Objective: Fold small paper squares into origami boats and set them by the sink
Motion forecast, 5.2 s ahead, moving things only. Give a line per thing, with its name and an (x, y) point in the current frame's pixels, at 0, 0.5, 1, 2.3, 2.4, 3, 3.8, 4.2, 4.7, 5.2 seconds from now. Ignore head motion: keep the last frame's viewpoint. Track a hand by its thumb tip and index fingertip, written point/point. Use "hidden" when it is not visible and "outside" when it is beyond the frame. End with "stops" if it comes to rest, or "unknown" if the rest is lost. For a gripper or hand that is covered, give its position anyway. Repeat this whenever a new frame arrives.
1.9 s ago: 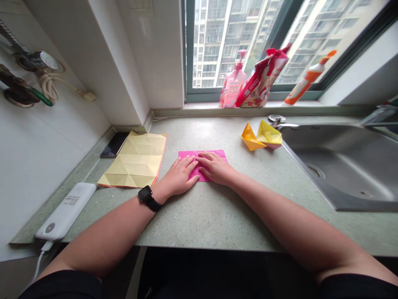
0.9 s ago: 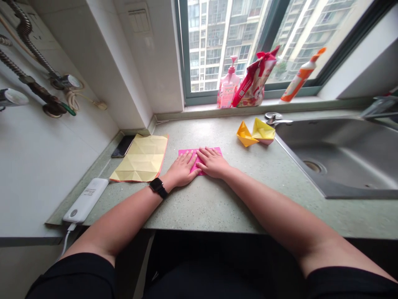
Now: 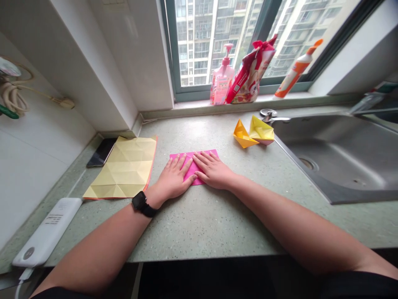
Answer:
pink origami paper: (194, 167) (194, 167) (194, 167) (194, 167) (194, 167) (194, 167) (194, 167) (194, 167) (194, 167) (191, 159)
left hand: (195, 176)/(191, 159) (183, 165)/(178, 154) (191, 176)/(188, 159) (136, 198)/(140, 187) (134, 196)/(138, 189) (149, 192)/(153, 180) (153, 167)/(158, 161) (199, 192)/(205, 181) (192, 183)/(197, 183) (182, 174)/(189, 167)
right hand: (193, 174)/(191, 158) (201, 164)/(203, 151) (202, 163)/(205, 150) stops

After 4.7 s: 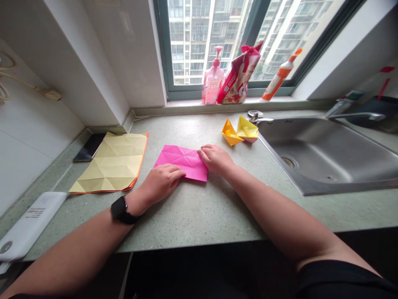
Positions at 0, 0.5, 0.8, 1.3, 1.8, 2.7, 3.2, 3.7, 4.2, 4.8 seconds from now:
pink origami paper: (182, 162) (180, 154) (178, 158) (188, 161) (185, 158) stops
left hand: (180, 178)/(186, 178) (171, 169)/(179, 163) (172, 174)/(178, 172) (170, 165)/(173, 167) (172, 170)/(175, 171) (180, 177)/(188, 170) (186, 186)/(190, 169) (182, 189)/(187, 170) (180, 196)/(187, 175) (189, 186)/(191, 170)
right hand: (197, 151)/(198, 158) (195, 171)/(189, 162) (192, 168)/(190, 169) (197, 165)/(192, 160) (199, 166)/(196, 167) (199, 163)/(194, 147) (194, 169)/(192, 169) unknown

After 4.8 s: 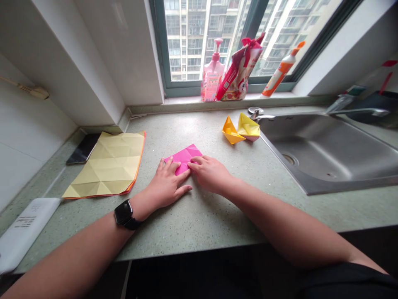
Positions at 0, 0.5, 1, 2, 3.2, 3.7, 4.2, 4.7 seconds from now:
pink origami paper: (184, 159) (184, 161) (184, 161) (185, 161) (178, 156) (178, 161) (178, 166) (178, 165)
left hand: (189, 187)/(191, 171) (178, 194)/(179, 183) (176, 197)/(180, 185) (171, 169)/(173, 161) (175, 183)/(179, 175) (176, 180)/(174, 183) (182, 188)/(190, 177) (184, 191)/(190, 180)
right hand: (194, 173)/(188, 169) (193, 172)/(189, 170) (193, 177)/(190, 177) (197, 171)/(198, 176) (198, 170)/(189, 175) (199, 169)/(190, 169) (199, 159)/(195, 156) (197, 160)/(197, 163)

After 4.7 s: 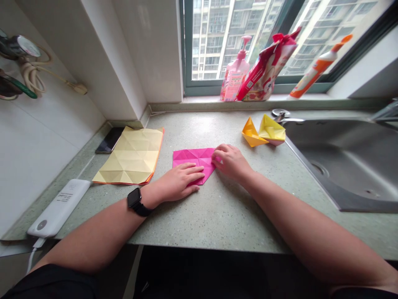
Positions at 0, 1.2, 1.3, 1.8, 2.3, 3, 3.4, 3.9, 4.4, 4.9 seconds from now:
left hand: (199, 189)/(205, 179) (197, 197)/(206, 186) (197, 197)/(206, 185) (198, 193)/(206, 182) (189, 183)/(205, 179) (189, 183)/(194, 187) (181, 177)/(186, 180) (189, 170)/(190, 160) (193, 173)/(195, 163) (197, 193)/(205, 181)
right hand: (214, 159)/(213, 162) (221, 164)/(225, 170) (224, 161)/(226, 167) (209, 166)/(206, 171) (206, 170)/(205, 175) (205, 175)/(200, 173) (204, 182)/(198, 173) (205, 174)/(196, 166) (206, 173)/(196, 172) (208, 168)/(199, 164)

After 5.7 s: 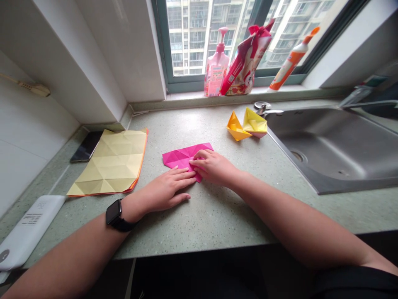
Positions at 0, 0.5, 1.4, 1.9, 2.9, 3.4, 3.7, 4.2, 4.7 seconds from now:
pink origami paper: (188, 159) (189, 160) (188, 160) (188, 161) (186, 160) (185, 167) (187, 169) (187, 180) (187, 177)
left hand: (190, 196)/(200, 182) (174, 183)/(181, 176) (192, 193)/(199, 182) (181, 180)/(183, 168) (189, 188)/(194, 181) (175, 172)/(178, 166) (176, 174)/(183, 168) (186, 182)/(193, 172) (174, 183)/(187, 172)
right hand: (193, 168)/(191, 170) (194, 169)/(190, 169) (195, 167)/(190, 169) (194, 167)/(188, 164) (199, 162)/(197, 161) (197, 173)/(181, 173) (205, 159)/(191, 155) (197, 172)/(192, 175) (196, 173)/(196, 176)

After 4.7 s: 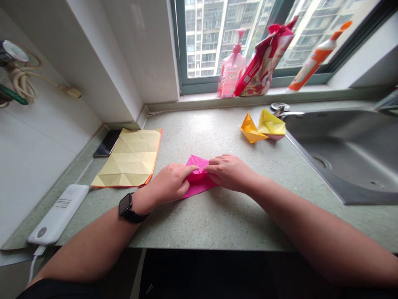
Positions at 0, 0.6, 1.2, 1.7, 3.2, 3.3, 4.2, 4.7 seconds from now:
pink origami paper: (198, 176) (200, 170) (200, 168) (201, 166) (201, 166) (201, 166) (198, 168) (198, 168)
left hand: (186, 181)/(199, 171) (183, 167)/(191, 161) (183, 169)/(194, 163) (195, 181)/(206, 171) (194, 180)/(206, 173) (195, 180)/(206, 174) (170, 174)/(176, 179) (181, 187)/(181, 176)
right hand: (208, 173)/(207, 176) (213, 163)/(205, 156) (211, 160)/(207, 157) (207, 168)/(208, 165) (210, 162)/(206, 162) (206, 168)/(202, 169) stops

